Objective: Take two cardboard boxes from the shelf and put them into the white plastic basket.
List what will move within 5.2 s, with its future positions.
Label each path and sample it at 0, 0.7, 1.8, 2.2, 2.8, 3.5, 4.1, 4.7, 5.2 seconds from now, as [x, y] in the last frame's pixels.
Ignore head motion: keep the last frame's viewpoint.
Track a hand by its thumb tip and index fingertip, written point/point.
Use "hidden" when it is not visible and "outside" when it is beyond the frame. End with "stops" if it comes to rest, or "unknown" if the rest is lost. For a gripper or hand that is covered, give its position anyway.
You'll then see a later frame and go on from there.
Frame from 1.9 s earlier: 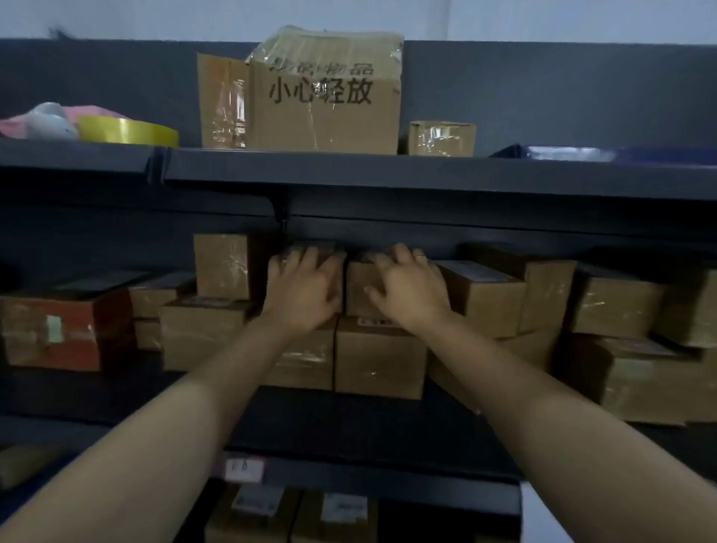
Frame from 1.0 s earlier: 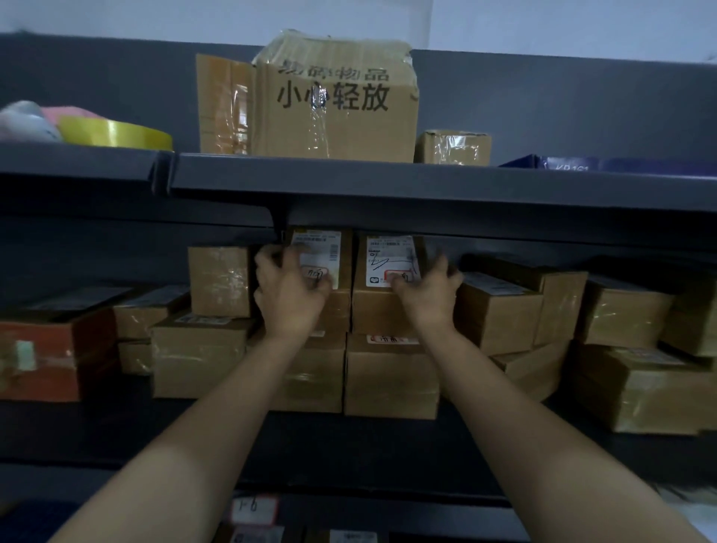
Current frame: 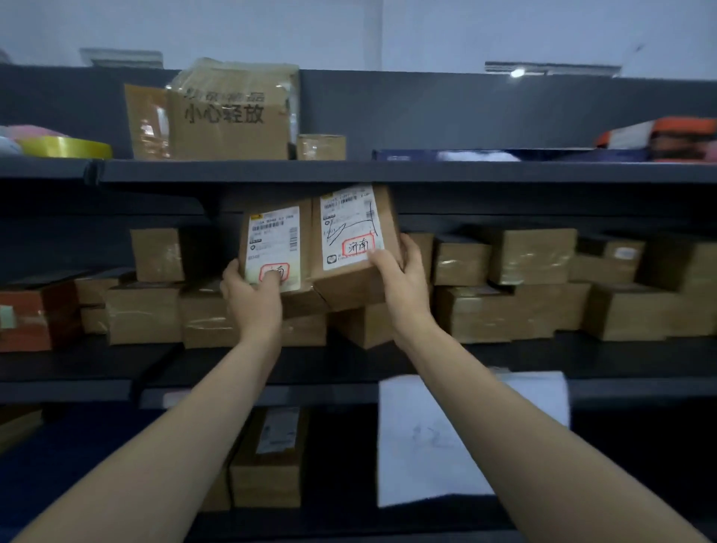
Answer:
small cardboard box with white label: [278, 255] outside outside outside outside outside outside outside outside
small cardboard box with scribbled white label: [354, 244] outside outside outside outside outside outside stops
left hand: [273, 269]/[236, 256] outside outside outside outside outside outside outside outside
right hand: [364, 247]/[396, 231] outside outside outside outside outside outside outside outside

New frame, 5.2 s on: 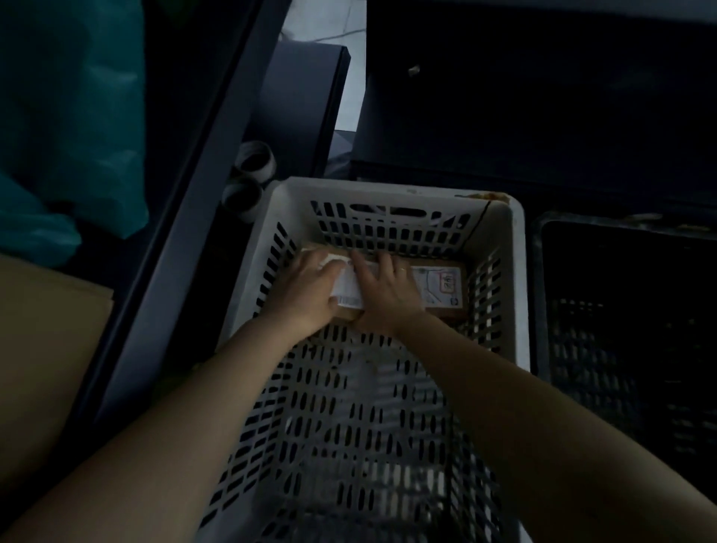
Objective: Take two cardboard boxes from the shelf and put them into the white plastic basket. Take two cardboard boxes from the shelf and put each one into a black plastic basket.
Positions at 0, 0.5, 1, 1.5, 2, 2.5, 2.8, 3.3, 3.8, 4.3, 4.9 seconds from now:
small cardboard box with scribbled white label: [428, 289] [424, 283] [412, 295] stops
left hand: [340, 294]/[343, 253] [348, 306]/[364, 267] [346, 287]/[349, 273] unknown
right hand: [349, 323]/[356, 246] [406, 316]/[401, 263] [393, 297]/[390, 268] outside unknown

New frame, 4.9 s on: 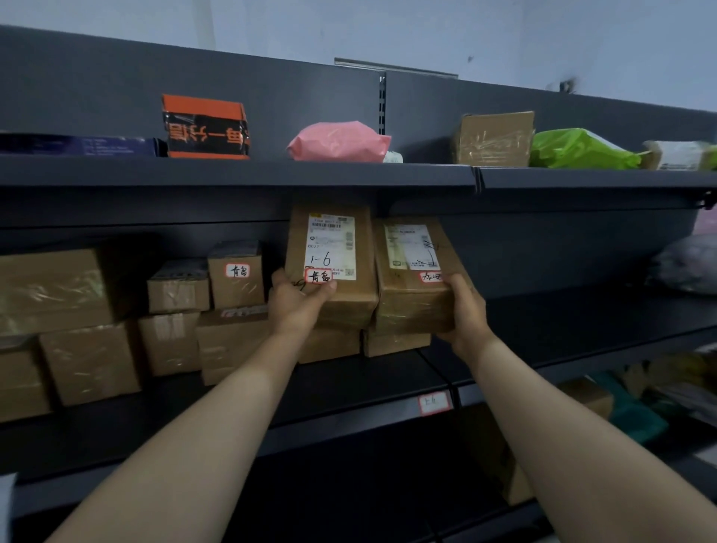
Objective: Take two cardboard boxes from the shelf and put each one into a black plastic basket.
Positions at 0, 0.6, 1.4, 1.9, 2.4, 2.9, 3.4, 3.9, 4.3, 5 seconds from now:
cardboard box marked 1-6: [332, 263] [550, 336] outside outside outside outside outside outside outside outside
taped cardboard box with green-white label: [417, 272] [645, 387] outside outside outside outside outside outside outside outside
left hand: [335, 284]/[295, 273] [534, 339]/[487, 311] outside outside outside outside outside outside outside outside
right hand: [440, 276]/[444, 279] [716, 399]/[686, 404] outside outside unknown

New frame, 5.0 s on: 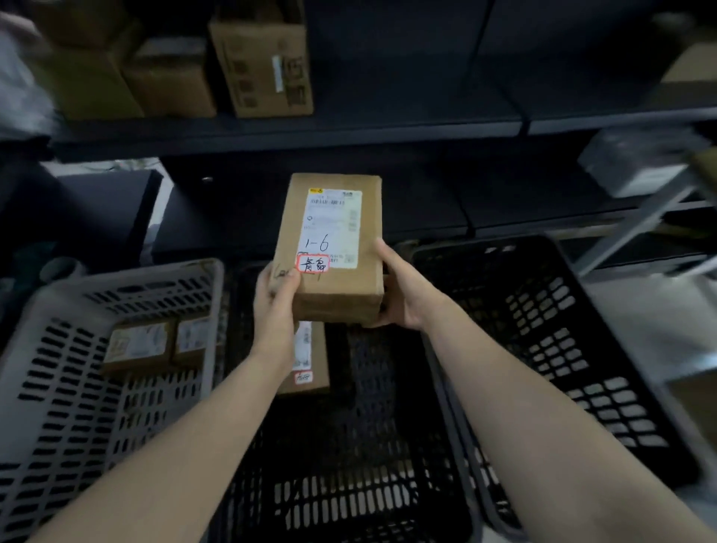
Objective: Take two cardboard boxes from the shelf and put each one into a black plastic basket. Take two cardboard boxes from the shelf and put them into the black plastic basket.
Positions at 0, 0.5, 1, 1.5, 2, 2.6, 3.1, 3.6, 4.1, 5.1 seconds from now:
cardboard box marked 1-6: [332, 246] [490, 337] [435, 336] [450, 336] stops
left hand: [296, 269]/[288, 258] [444, 317]/[425, 296] [427, 322]/[399, 297] [389, 355]/[381, 339] unknown
right hand: [368, 237]/[356, 253] [512, 328]/[506, 322] [453, 322]/[454, 311] [437, 315]/[433, 295] unknown

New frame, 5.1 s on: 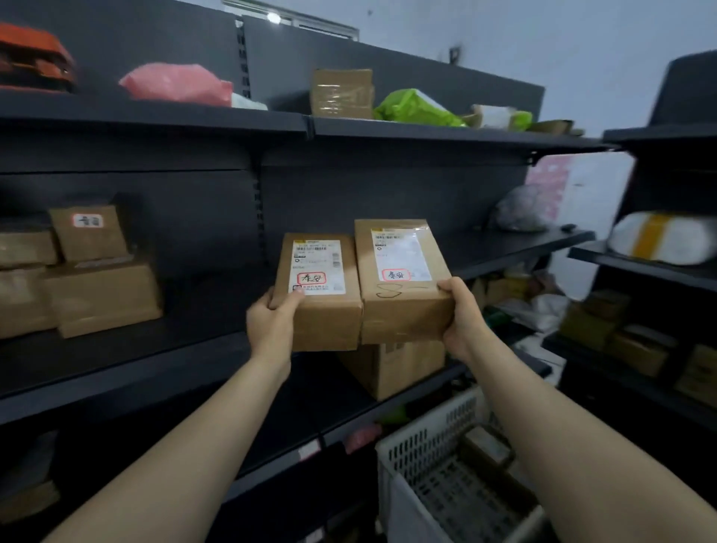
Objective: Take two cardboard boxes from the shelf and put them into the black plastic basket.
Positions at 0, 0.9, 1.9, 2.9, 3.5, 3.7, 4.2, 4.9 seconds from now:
medium cardboard box with white label and red sticker: [318, 289] [663, 518] [627, 538] [607, 538] stops
cardboard box with white label and pen circle: [401, 280] outside outside outside outside stops
left hand: [302, 289]/[297, 284] [652, 495]/[631, 492] outside/[620, 514] outside [593, 505]/[596, 492] [545, 445]/[545, 434] [230, 306]/[231, 298] [22, 268]/[24, 237]
right hand: [437, 284]/[423, 287] outside outside outside [632, 527]/[634, 506] [577, 457]/[572, 434] [268, 307]/[263, 281] [85, 236]/[100, 214]

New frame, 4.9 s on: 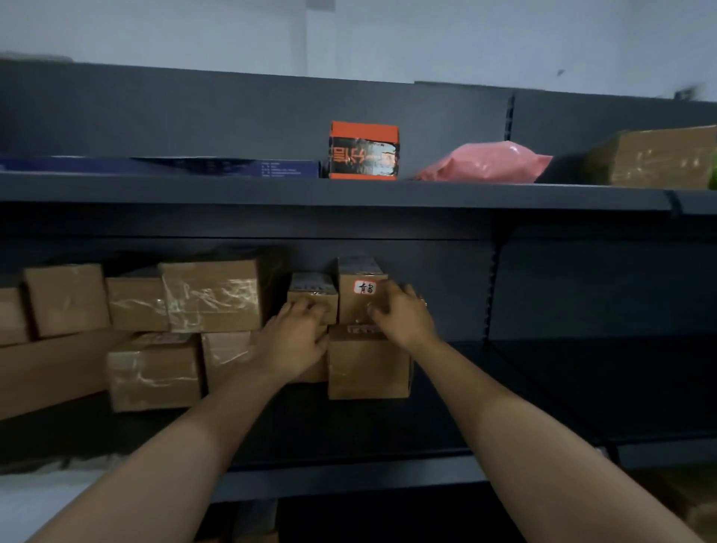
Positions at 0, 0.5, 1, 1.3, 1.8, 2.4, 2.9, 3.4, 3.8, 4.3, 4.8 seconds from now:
small narrow cardboard box with red sticker on label: [313, 297] [313, 290] [313, 294] [339, 282] [590, 344] hidden hidden hidden hidden hidden hidden
small narrow cardboard box marked 1-7: [362, 291] [361, 291] [359, 289] [392, 280] [672, 378] hidden hidden hidden hidden hidden hidden
left hand: [326, 332]/[328, 301] [333, 301]/[328, 254] [331, 308]/[295, 277] [323, 289]/[319, 277] [567, 346]/[549, 322] outside unknown
right hand: [370, 305]/[380, 283] [359, 278]/[359, 268] [355, 268]/[360, 280] [398, 270]/[397, 272] [706, 365]/[671, 374] unknown

